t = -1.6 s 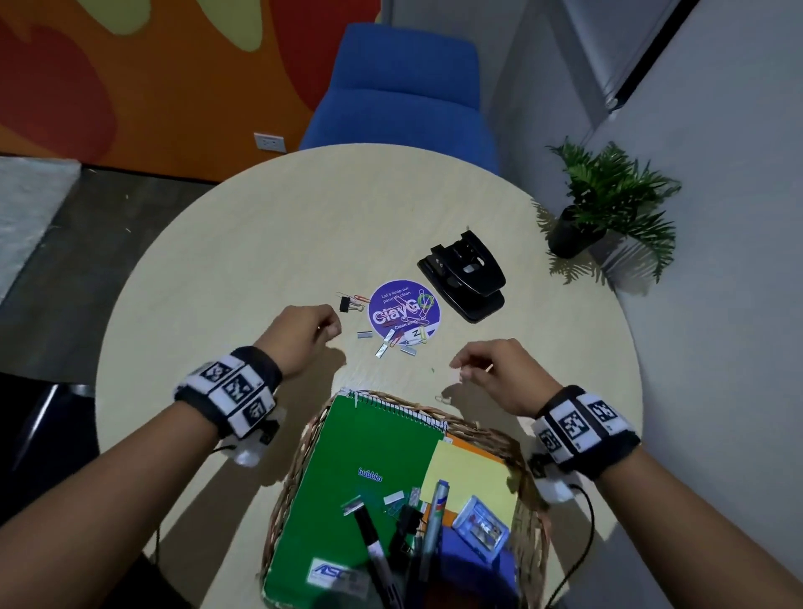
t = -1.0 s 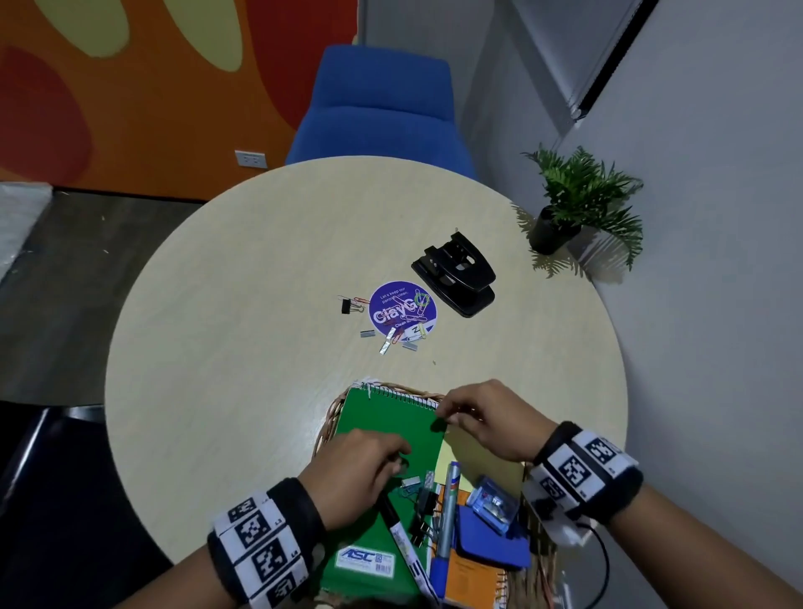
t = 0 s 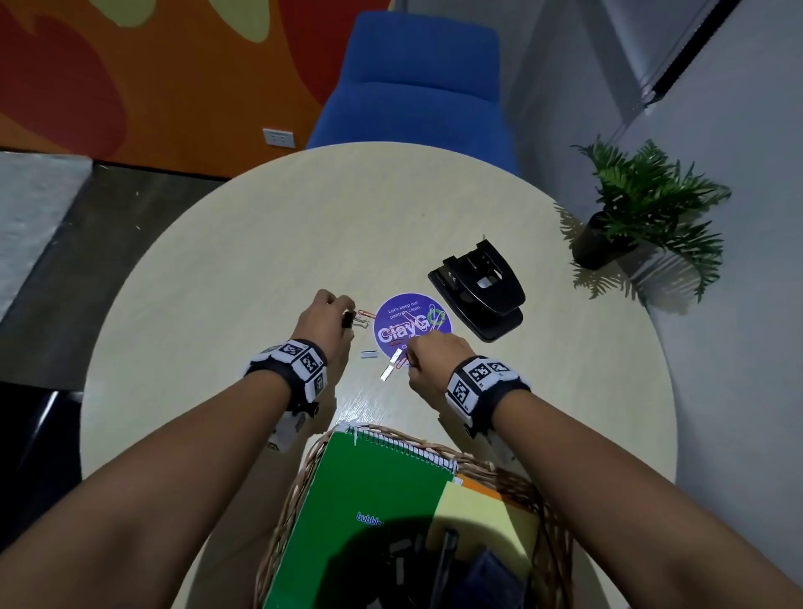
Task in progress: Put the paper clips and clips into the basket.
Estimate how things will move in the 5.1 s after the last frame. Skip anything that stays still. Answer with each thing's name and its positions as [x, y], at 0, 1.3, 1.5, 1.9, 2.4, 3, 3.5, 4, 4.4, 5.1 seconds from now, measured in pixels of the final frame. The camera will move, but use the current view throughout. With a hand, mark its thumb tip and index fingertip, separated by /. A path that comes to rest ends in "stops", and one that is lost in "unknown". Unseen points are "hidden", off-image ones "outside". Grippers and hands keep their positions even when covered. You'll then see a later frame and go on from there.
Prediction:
red paper clip: [365, 314] [365, 314] [365, 314] [365, 314] [365, 314] [362, 298] [374, 530] hidden hidden hidden
yellow paper clip: [430, 360] [430, 360] [430, 360] [430, 360] [439, 356] [450, 352] [440, 444] [387, 538] stops
pale pink paper clip: hidden hidden hidden hidden hidden hidden [340, 325] [340, 325] [334, 329] [323, 336]
left hand: [346, 332]/[349, 312] [422, 540]/[433, 517] [364, 484]/[373, 463] [302, 381]/[302, 370] [351, 318]/[348, 308] [360, 303]/[363, 299] [378, 512]/[387, 506] [295, 377]/[302, 357] [348, 322]/[353, 312] [317, 336]/[312, 336]
right hand: [414, 365]/[417, 359] [428, 394]/[428, 392] [435, 473]/[430, 475] [476, 399]/[464, 391] [434, 366]/[433, 368] [458, 353]/[448, 356] [454, 441]/[432, 445] [433, 411]/[410, 402] [445, 331]/[432, 325] [447, 338]/[447, 341]

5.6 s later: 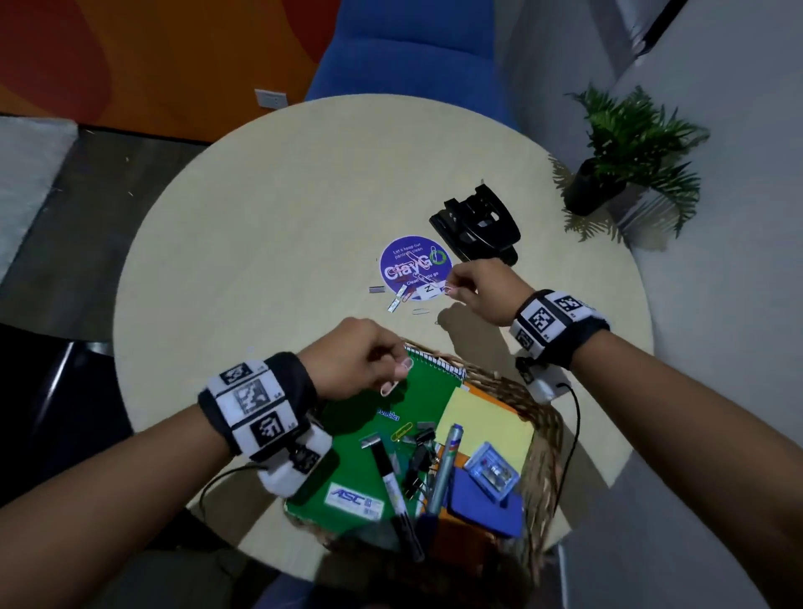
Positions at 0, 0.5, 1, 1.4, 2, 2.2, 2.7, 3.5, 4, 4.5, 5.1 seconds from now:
long staple strip: [394, 304] [394, 304] [394, 304] [394, 304] [394, 304] [394, 304] [394, 304] [402, 281] hidden hidden hidden
white paper clip: [442, 290] [414, 427] hidden hidden hidden hidden hidden hidden hidden hidden hidden
green paper clip: [435, 255] [435, 255] [442, 257] [446, 258] [460, 308] [444, 346] hidden hidden hidden hidden hidden
left hand: [404, 366]/[401, 373] [344, 331]/[356, 326] [376, 290]/[374, 283] [367, 290]/[373, 292] [411, 378]/[424, 372] [392, 375]/[403, 369] [381, 292]/[371, 294] [401, 282]/[410, 276] [402, 404]/[413, 400] [349, 275]/[354, 273] [391, 268]/[393, 264]
right hand: [451, 290]/[453, 294] [431, 369]/[409, 370] [445, 268]/[434, 263] [455, 270]/[450, 267] [470, 307]/[458, 309] [456, 341]/[442, 344] [456, 286]/[448, 287] [448, 271]/[440, 277] [470, 326]/[447, 334] [447, 350]/[431, 345] [424, 258]/[429, 256]

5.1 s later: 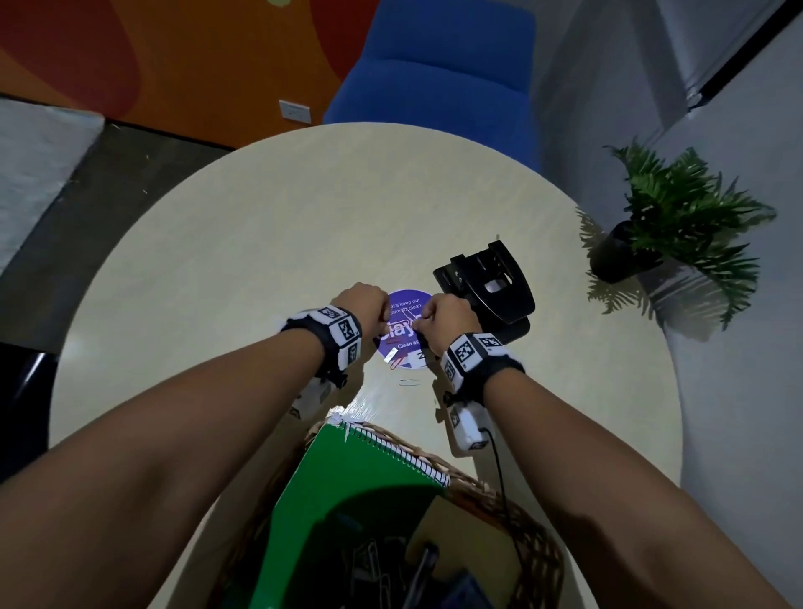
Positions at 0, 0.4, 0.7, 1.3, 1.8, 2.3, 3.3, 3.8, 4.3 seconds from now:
pink paper clip: [380, 317] [378, 303] [372, 415] [364, 553] hidden hidden hidden hidden hidden
white paper clip: [409, 318] [429, 340] [442, 379] [392, 553] hidden hidden hidden hidden hidden
red paper clip: [398, 363] [398, 363] [398, 363] [398, 363] [398, 363] [398, 363] [398, 363] [409, 372] [421, 382]
left hand: [381, 327]/[383, 325] [375, 316]/[380, 315] [372, 415]/[378, 416] [304, 462]/[320, 449] [363, 365]/[372, 353] [387, 355]/[391, 348] [330, 452]/[350, 441] [365, 339]/[366, 328] [390, 346]/[391, 344]
right hand: [420, 320]/[427, 318] [437, 341]/[440, 346] [453, 381]/[440, 376] [421, 516]/[400, 511] [427, 395]/[418, 385] [416, 383]/[416, 379] [400, 504]/[391, 494] [415, 368]/[402, 363] [427, 377]/[431, 386]

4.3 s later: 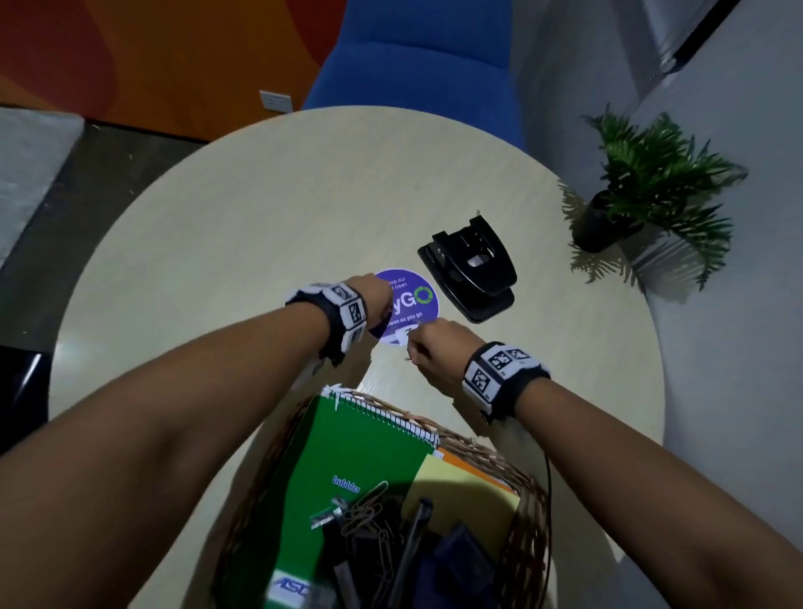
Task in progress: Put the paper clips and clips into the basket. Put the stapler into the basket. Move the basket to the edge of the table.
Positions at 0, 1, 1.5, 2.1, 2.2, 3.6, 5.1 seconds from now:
black hole punch (stapler): [469, 267] [469, 267] [461, 264] [384, 447] [353, 510] [617, 296] [617, 296]
wicker basket of stationery: [386, 517] [386, 517] [386, 517] [386, 517] [386, 517] [393, 522] [568, 358]
red paper clip: [409, 355] [375, 501] hidden hidden hidden hidden hidden
left hand: [377, 323]/[379, 321] [297, 474]/[317, 442] [247, 511]/[261, 479] [208, 515]/[223, 494] [218, 512]/[237, 484] [252, 521]/[274, 503] [573, 243]/[578, 237]
right hand: [415, 350]/[419, 359] [393, 487]/[380, 490] [461, 287]/[468, 264] [384, 466]/[379, 417] [359, 516]/[362, 452] outside/[556, 600] unknown

